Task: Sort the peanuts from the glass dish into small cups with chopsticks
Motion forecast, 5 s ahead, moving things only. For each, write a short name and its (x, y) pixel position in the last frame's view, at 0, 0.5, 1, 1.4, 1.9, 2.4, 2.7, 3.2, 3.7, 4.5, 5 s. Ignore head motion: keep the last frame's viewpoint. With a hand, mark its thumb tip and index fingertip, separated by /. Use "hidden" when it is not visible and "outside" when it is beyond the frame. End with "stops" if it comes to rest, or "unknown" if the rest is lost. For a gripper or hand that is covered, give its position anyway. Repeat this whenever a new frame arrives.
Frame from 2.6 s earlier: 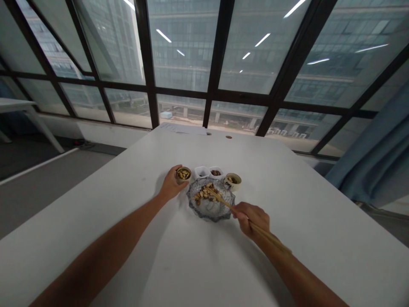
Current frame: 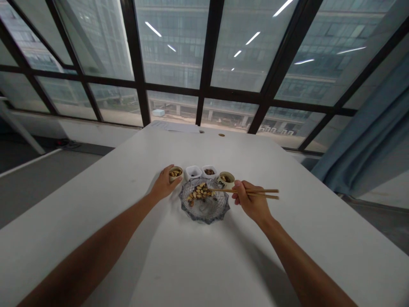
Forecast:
pair of wooden chopsticks: (244, 192) (236, 198) (232, 205) (248, 190) (250, 194) (252, 191) (253, 186) (255, 188) (235, 182) (233, 197) (225, 199)
left hand: (180, 177)/(174, 166) (181, 178)/(175, 166) (181, 177)/(175, 166) (181, 177)/(175, 166) (182, 181)/(175, 165) (181, 178)/(173, 165) (189, 176)/(183, 161) (196, 177)/(194, 160) (197, 176)/(194, 161) (179, 177)/(173, 165) (180, 178)/(175, 168)
right hand: (234, 181)/(233, 194) (224, 190)/(230, 204) (219, 195)/(225, 208) (244, 177)/(236, 190) (248, 181)/(237, 192) (253, 177)/(241, 188) (259, 172)/(251, 184) (258, 176)/(244, 183) (228, 172)/(223, 181) (223, 188)/(222, 200) (214, 193)/(215, 203)

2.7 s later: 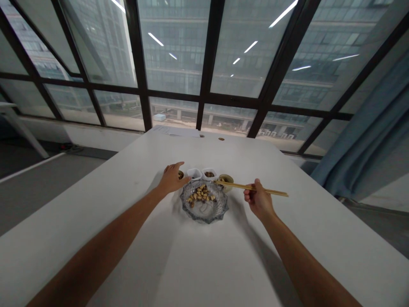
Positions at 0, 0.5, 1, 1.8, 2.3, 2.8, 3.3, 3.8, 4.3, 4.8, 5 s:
pair of wooden chopsticks: (252, 188) (253, 189) (234, 183) (232, 198) (225, 200) (225, 200) (227, 198) (236, 189) (244, 200) (262, 185) (270, 186)
left hand: (189, 178)/(184, 164) (197, 180)/(195, 163) (197, 179)/(194, 164) (180, 179)/(175, 167) (181, 180)/(176, 170) (181, 180)/(176, 170) (181, 180)/(176, 170) (182, 182)/(176, 170) (182, 187)/(178, 170) (184, 179)/(177, 165) (209, 179)/(206, 164)
right hand: (257, 174)/(249, 186) (255, 177)/(243, 184) (227, 174)/(222, 183) (223, 189)/(221, 201) (214, 194)/(215, 205) (214, 194)/(215, 204) (216, 190)/(215, 201) (237, 178)/(233, 189) (242, 189)/(233, 197) (269, 173)/(259, 183) (276, 174)/(265, 184)

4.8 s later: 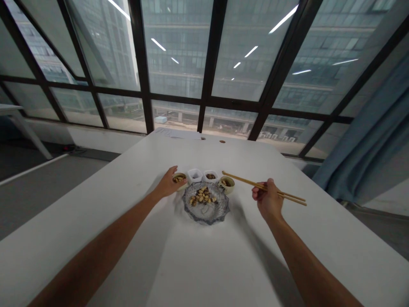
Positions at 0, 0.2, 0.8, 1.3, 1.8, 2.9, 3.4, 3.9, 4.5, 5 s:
pair of wooden chopsticks: (263, 188) (271, 188) (272, 191) (272, 189) (236, 198) (242, 195) (249, 191) (254, 187) (223, 183) (233, 187)
left hand: (186, 181)/(179, 167) (211, 181)/(208, 166) (227, 191)/(228, 173) (222, 185)/(221, 172) (181, 177)/(180, 169) (181, 179)/(179, 172) (185, 183)/(178, 171) (185, 185)/(178, 173) stops
right hand: (270, 176)/(261, 185) (277, 177)/(266, 186) (272, 179)/(259, 188) (272, 174)/(258, 186) (226, 190)/(225, 200) (237, 185)/(232, 195) (247, 181)/(240, 190) (256, 175)/(249, 185) (219, 173)/(213, 183) (224, 178)/(223, 190)

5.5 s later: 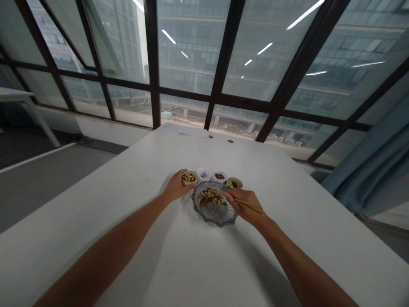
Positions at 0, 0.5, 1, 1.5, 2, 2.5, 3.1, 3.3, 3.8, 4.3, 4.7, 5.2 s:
pair of wooden chopsticks: (238, 200) (240, 203) (246, 199) (261, 209) (276, 195) (271, 195) (259, 196) (248, 199) (239, 201) (252, 200) (255, 194) (255, 195)
left hand: (195, 184)/(188, 171) (194, 184)/(187, 171) (194, 184)/(188, 171) (193, 180)/(185, 169) (217, 180)/(214, 164) (220, 182)/(223, 164) (220, 180)/(218, 163) (214, 177)/(213, 165) (187, 178)/(184, 168) (188, 181)/(184, 171) (189, 183)/(185, 171) (190, 186)/(184, 170)
right hand: (225, 194)/(228, 203) (230, 197)/(229, 204) (240, 187)/(236, 197) (250, 197)/(244, 203) (278, 182)/(263, 189) (270, 184)/(257, 189) (250, 185)/(245, 197) (239, 189)/(237, 201) (231, 193)/(234, 206) (244, 188)/(242, 200) (258, 180)/(252, 192) (263, 184)/(251, 194)

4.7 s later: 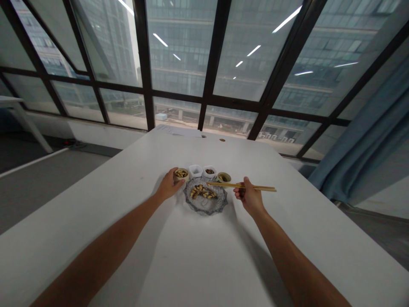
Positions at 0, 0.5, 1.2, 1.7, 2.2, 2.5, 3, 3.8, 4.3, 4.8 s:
pair of wooden chopsticks: (242, 186) (242, 187) (220, 179) (225, 188) (219, 192) (220, 193) (236, 186) (251, 186) (223, 176) (228, 191)
left hand: (183, 180)/(178, 169) (184, 183)/(178, 168) (186, 184)/(179, 168) (185, 184)/(179, 169) (185, 185)/(178, 169) (185, 184)/(178, 169) (185, 185)/(178, 169) (197, 176)/(197, 159) (199, 177)/(198, 160) (198, 176)/(195, 163)
right hand: (244, 173)/(240, 184) (248, 176)/(239, 186) (218, 170)/(211, 179) (218, 181)/(218, 191) (207, 187)/(214, 198) (209, 189)/(213, 198) (240, 174)/(235, 184) (260, 176)/(251, 185) (218, 168)/(215, 177) (216, 184)/(219, 194)

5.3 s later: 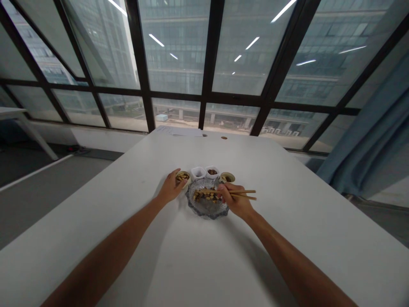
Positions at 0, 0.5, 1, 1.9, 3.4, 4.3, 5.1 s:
pair of wooden chopsticks: (229, 193) (238, 188) (253, 188) (265, 183) (243, 193) (249, 188) (248, 205)
right hand: (216, 187)/(218, 196) (241, 176)/(235, 186) (253, 176)/(243, 185) (261, 172)/(252, 181) (234, 184)/(237, 197) (247, 178)/(240, 188) (235, 193)/(233, 200)

